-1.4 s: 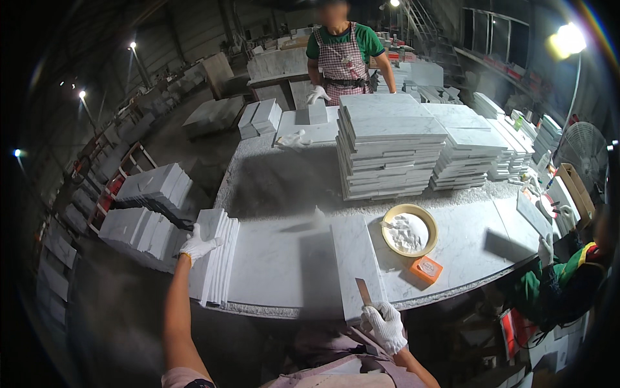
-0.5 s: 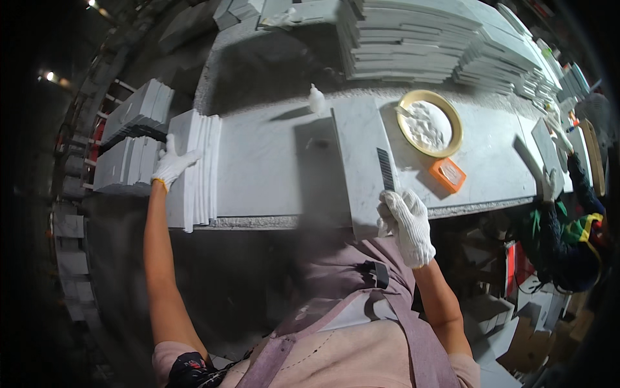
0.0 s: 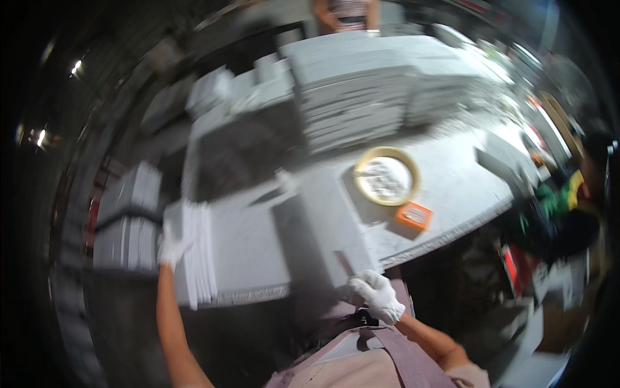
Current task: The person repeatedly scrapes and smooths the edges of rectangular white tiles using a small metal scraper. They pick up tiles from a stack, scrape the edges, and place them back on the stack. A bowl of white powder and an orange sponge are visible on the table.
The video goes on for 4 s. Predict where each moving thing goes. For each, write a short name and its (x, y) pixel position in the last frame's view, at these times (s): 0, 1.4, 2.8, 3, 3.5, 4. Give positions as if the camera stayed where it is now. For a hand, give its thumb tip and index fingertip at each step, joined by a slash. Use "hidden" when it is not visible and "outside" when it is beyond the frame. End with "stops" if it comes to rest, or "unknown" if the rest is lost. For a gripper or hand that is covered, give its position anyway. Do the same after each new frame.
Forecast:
flat metal scraper blade with angled tip: (345, 264) (382, 240) (339, 251) (316, 251) (320, 264) (334, 246)
left hand: (188, 242)/(166, 223) (194, 217)/(184, 205) (313, 290)/(312, 279) (315, 292)/(307, 271) (321, 272)/(323, 271) (332, 266)/(331, 261)
right hand: (354, 281)/(351, 285) (387, 259)/(385, 263) (343, 275)/(339, 273) (325, 272)/(322, 257) (329, 273)/(325, 255) (367, 184)/(368, 169)

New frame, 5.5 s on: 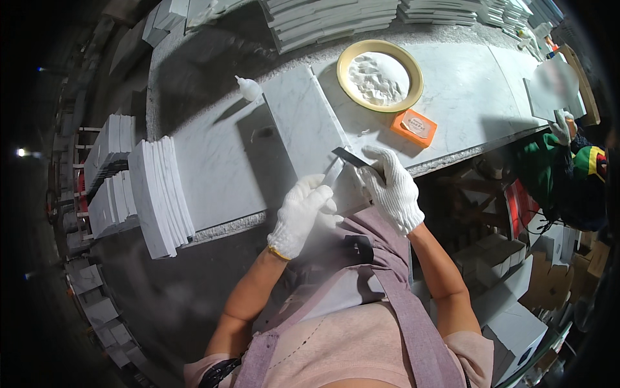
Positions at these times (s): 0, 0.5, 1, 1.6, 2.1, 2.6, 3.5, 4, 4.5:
flat metal scraper blade with angled tip: (332, 174) (335, 172) (333, 171) (328, 163) (319, 163) (314, 166) (317, 165) (320, 165) (320, 174)
dark metal scraper blade: (350, 158) (351, 155) (328, 179) (318, 176) (334, 159) (321, 176) (318, 173) (314, 177) (339, 157)
left hand: (327, 187)/(327, 182) (328, 190)/(328, 187) (323, 192)/(323, 188) (312, 183)/(310, 179) (303, 183)/(301, 179) (297, 186)/(297, 183) (301, 185)/(301, 184) (306, 187)/(306, 183) (312, 191)/(313, 184)
right hand: (363, 174)/(366, 157) (358, 185)/(349, 164) (344, 203)/(338, 188) (333, 190)/(326, 174) (335, 184)/(329, 172) (333, 187)/(322, 172) (332, 191)/(325, 179) (326, 213)/(326, 174) (338, 194)/(332, 172)

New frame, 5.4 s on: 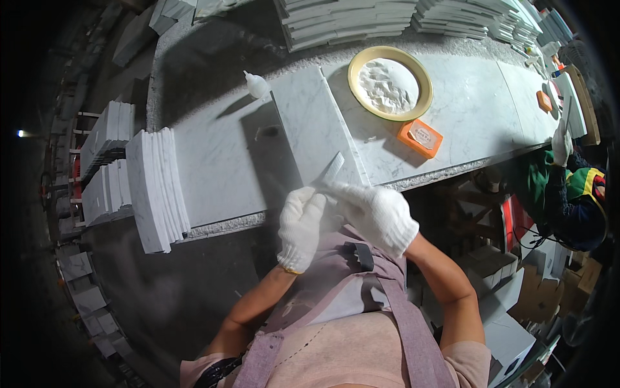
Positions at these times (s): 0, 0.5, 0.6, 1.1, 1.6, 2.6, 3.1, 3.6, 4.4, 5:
dark metal scraper blade: (325, 188) (337, 170) (340, 167) (339, 164) (343, 160) (345, 161) (341, 165) (359, 156) (334, 193) (352, 172)
right hand: (349, 202)/(333, 177) (353, 198)/(340, 180) (354, 192)/(347, 173) (349, 189)/(342, 171) (352, 188)/(345, 170) (356, 186)/(345, 171) (356, 185)/(346, 165) (366, 186)/(357, 162) (365, 195)/(341, 177) (363, 196)/(352, 177)

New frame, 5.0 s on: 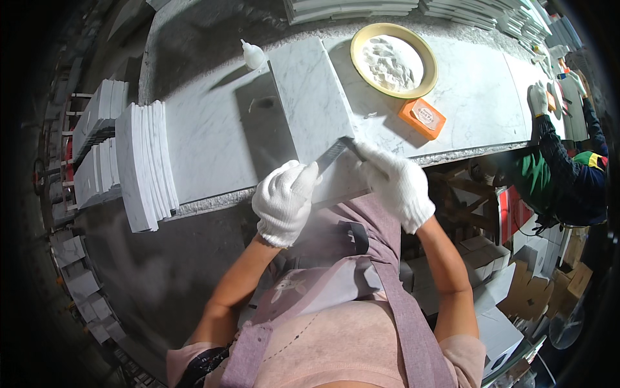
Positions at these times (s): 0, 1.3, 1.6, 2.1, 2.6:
dark metal scraper blade: (352, 146) (358, 146) (342, 147) (389, 156) (351, 143)
left hand: (313, 179)/(315, 167) (312, 164)/(313, 157) (323, 173)/(318, 161) (318, 166)/(320, 160) (322, 175)/(319, 169)
right hand: (362, 173)/(351, 152) (359, 177)/(344, 172) (343, 176)/(335, 179) (376, 183)/(380, 155) (363, 160)/(357, 136)

